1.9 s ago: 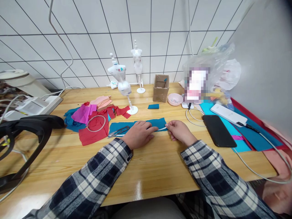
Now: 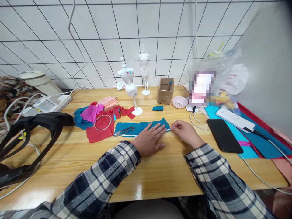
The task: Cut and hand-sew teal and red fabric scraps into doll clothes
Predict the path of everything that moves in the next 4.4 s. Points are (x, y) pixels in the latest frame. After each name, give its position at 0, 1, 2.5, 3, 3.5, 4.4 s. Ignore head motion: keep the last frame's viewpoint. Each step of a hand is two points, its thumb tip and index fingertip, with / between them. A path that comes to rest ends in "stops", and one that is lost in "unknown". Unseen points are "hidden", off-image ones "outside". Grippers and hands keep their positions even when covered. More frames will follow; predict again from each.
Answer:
long teal fabric strip: (141, 127) (140, 132) (137, 134) (139, 135) stops
black thread snips: (125, 131) (125, 131) (147, 126) (142, 129) (141, 129) (140, 128)
thin white tape strip: (167, 130) (125, 136) (134, 146) (132, 148) stops
left hand: (165, 145)/(168, 129) (152, 147)/(156, 145) (140, 130)/(140, 129) (141, 130)/(140, 130) stops
right hand: (171, 127)/(173, 130) (154, 120)/(152, 119) (151, 124)/(151, 130) (148, 128)/(149, 134) stops

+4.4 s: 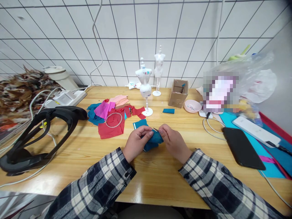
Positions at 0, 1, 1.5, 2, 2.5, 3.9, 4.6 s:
long teal fabric strip: (151, 137) (159, 157) (161, 152) (155, 146) (153, 153) (149, 155) (149, 156)
black thread snips: (156, 130) (179, 124) stops
thin white tape strip: (144, 150) (154, 163) (154, 153) (148, 145) (147, 151) (142, 156) (141, 157)
left hand: (155, 133)/(153, 132) (139, 126)/(137, 128) (144, 124)/(144, 123) (154, 132)/(150, 136) (154, 135)/(155, 136) (152, 135)/(151, 140) (152, 135)/(152, 140)
right hand: (159, 129)/(160, 135) (159, 134)/(159, 125) (158, 131)/(159, 132) (159, 131)/(158, 128) (156, 135)/(153, 132) (155, 134)/(153, 135) (155, 135)/(153, 136)

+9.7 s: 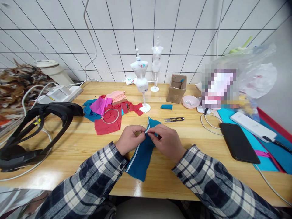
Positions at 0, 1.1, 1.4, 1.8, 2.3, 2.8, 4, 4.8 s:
black thread snips: (174, 119) (174, 119) (174, 119) (172, 118) (148, 127) stops
left hand: (144, 133)/(146, 136) (149, 130)/(150, 132) (146, 125)/(144, 127) (144, 123)/(142, 125) (146, 125)/(145, 128) stops
right hand: (149, 134)/(147, 133) (153, 130)/(152, 131) (162, 123)/(156, 120) (172, 119)/(170, 119) (152, 130)/(150, 134) (150, 130)/(148, 134) (149, 130)/(151, 133) (150, 129)/(151, 132)

